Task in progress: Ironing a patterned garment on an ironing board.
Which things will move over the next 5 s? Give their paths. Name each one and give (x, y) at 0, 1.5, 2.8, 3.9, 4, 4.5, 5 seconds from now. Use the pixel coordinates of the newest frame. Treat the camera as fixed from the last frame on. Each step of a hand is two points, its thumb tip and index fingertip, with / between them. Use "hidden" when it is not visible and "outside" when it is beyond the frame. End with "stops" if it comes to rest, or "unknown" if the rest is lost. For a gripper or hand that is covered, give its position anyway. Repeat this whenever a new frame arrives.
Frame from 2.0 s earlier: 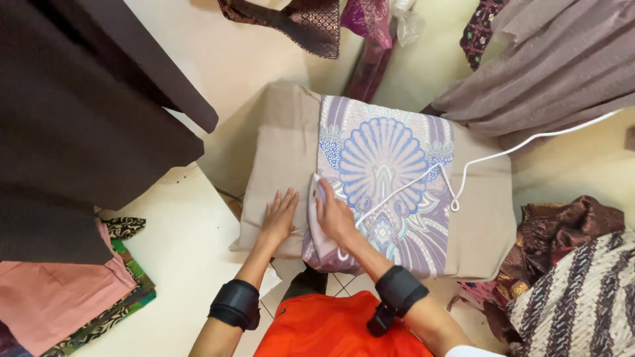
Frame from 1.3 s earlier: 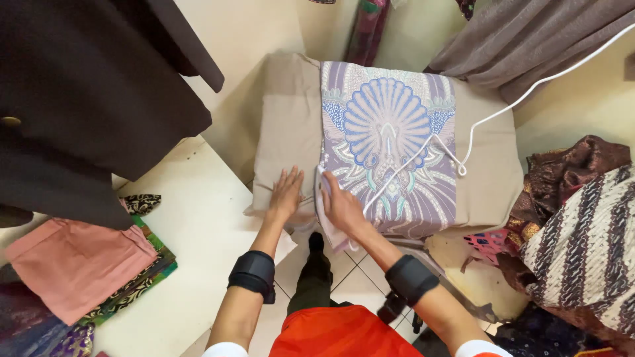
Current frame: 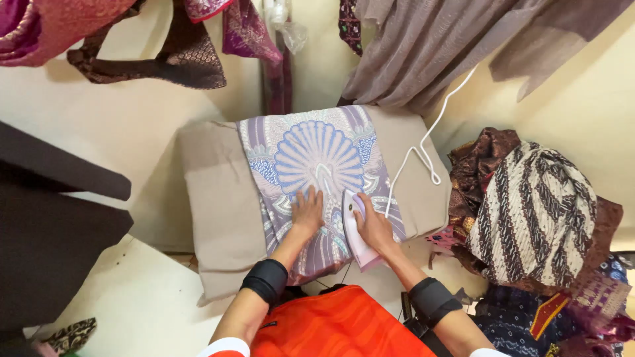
white and lilac iron: (357, 230) (392, 207) (389, 195) (380, 137) (376, 128) (375, 135) (359, 136)
left hand: (320, 223)/(314, 191) (338, 233)/(334, 191) (340, 228)/(340, 199) (335, 188)/(329, 152) stops
right hand: (357, 211)/(361, 191) (387, 190)/(389, 172) (384, 175)/(387, 157) (373, 121)/(378, 106) (370, 112)/(374, 98) (366, 119)/(367, 103) (351, 120)/(352, 104)

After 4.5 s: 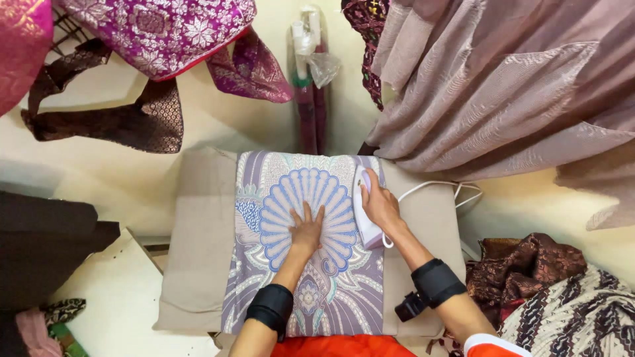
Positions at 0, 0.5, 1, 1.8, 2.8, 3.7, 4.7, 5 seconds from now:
white and lilac iron: (368, 208) (348, 207) (337, 193) (318, 217) (264, 205) (240, 199) (221, 226) (224, 220)
left hand: (318, 249)/(321, 207) (321, 249)/(321, 208) (311, 245)/(304, 204) (292, 248)/(284, 211) (261, 221)/(254, 184) (238, 245)/(228, 200) (231, 240)/(223, 207) (231, 246)/(219, 214)
right hand: (361, 187)/(367, 166) (342, 187)/(348, 167) (327, 175)/(334, 156) (310, 197)/(316, 175) (259, 187)/(265, 169) (235, 179)/(242, 160) (215, 207)/(217, 185) (217, 205)/(219, 185)

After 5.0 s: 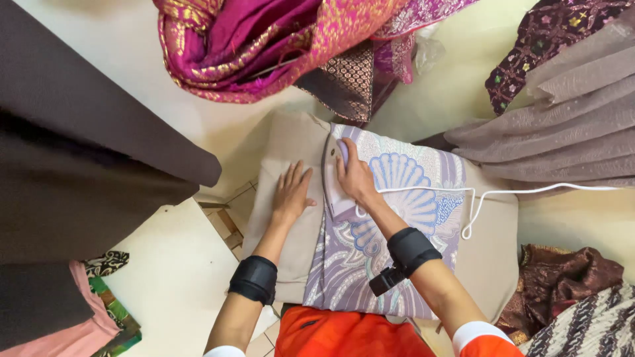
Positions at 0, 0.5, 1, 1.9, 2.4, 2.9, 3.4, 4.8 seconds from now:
white and lilac iron: (340, 178) (341, 243) (341, 284) (352, 301) (422, 292) (415, 311) (438, 303) (466, 223)
left hand: (314, 206)/(310, 169) (308, 224)/(304, 193) (302, 276)/(301, 239) (303, 256)/(307, 230) (342, 275)/(346, 245) (338, 256)/(334, 241) (373, 286)/(368, 243) (393, 240)/(403, 200)
right hand: (338, 161)/(344, 140) (337, 226)/(340, 203) (340, 266)/(348, 242) (350, 286)/(360, 263) (432, 277)/(446, 262) (417, 297)/(427, 278) (443, 284)/(454, 265) (471, 205)/(483, 187)

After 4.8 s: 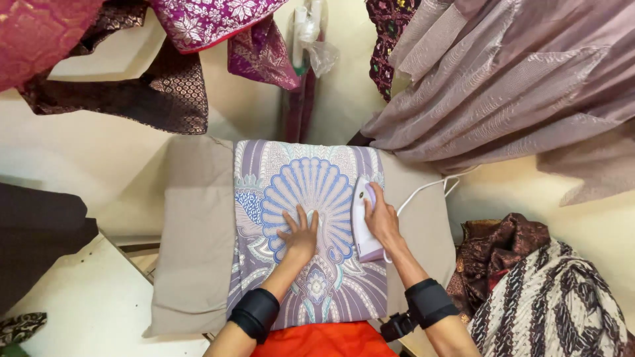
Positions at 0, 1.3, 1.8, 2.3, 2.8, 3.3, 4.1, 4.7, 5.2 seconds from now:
white and lilac iron: (367, 219) (340, 176) (362, 175) (283, 182) (294, 182) (338, 188) (368, 211) (378, 231) (452, 229)
left hand: (316, 252)/(316, 210) (287, 215)/(271, 184) (288, 214)/(268, 184) (252, 217)/(241, 194) (253, 237)/(243, 199) (251, 235)/(240, 197) (252, 234)/(243, 197) (256, 235)/(246, 207) (394, 248)/(393, 231)
right hand: (367, 200)/(374, 180) (332, 160)/(334, 141) (360, 157)/(365, 140) (284, 164)/(287, 145) (294, 167)/(298, 148) (339, 163)/(352, 149) (371, 191)/(383, 175) (375, 213)/(386, 196) (452, 225)/(467, 220)

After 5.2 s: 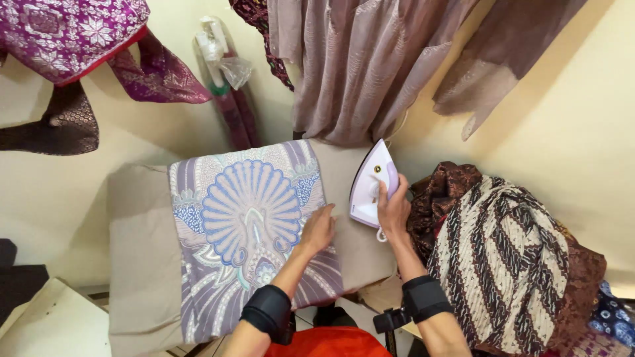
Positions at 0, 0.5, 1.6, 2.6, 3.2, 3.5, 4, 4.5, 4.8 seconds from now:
white and lilac iron: (374, 186) (384, 202) (380, 190) stops
purple patterned garment: (255, 236) (255, 236) (263, 232) (265, 233) (263, 227) (261, 235) (248, 223) (255, 213) (257, 211)
left hand: (334, 218)/(331, 202) (367, 212)/(367, 203) (202, 265)/(188, 260) (206, 303)/(215, 298) (185, 261)/(197, 258) (175, 213)/(175, 224) (164, 147)/(170, 147) (186, 167)/(188, 167) (182, 154)/(180, 156)
right hand: (378, 184)/(393, 177) (385, 218)/(393, 213) (334, 242)/(341, 225) (323, 288)/(330, 279) (314, 229)/(322, 218) (298, 194)/(320, 168) (282, 120)/(281, 125) (281, 146)/(292, 140) (286, 127)/(287, 130)

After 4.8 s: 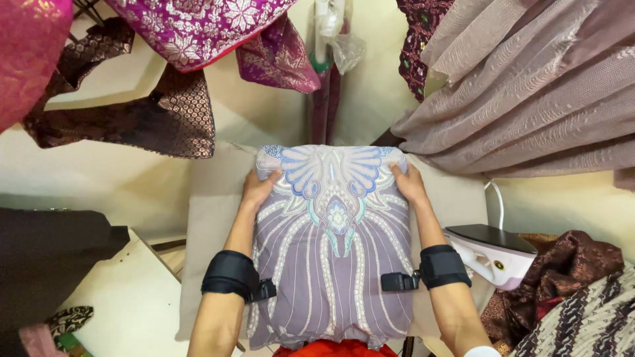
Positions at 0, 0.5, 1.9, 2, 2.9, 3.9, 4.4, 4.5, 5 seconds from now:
white and lilac iron: (493, 256) (493, 256) (497, 276) (496, 276) (415, 208) (391, 273) (377, 230) (375, 264) (357, 217)
purple patterned garment: (332, 240) (338, 260) (340, 272) stops
left hand: (279, 173)/(272, 171) (278, 262)/(275, 256) (426, 321)/(429, 301) (431, 301)/(436, 282) (378, 292)/(368, 240) (340, 287)/(328, 233) (339, 290)/(323, 236) (338, 289)/(323, 235) (333, 287)/(318, 235)
right hand: (396, 166)/(393, 166) (407, 256)/(403, 251) (499, 306)/(529, 306) (500, 295)/(516, 291) (422, 196)/(430, 174) (390, 259)/(394, 230) (375, 214)/(385, 191) (372, 248)/(377, 222) (353, 200)/(360, 178)

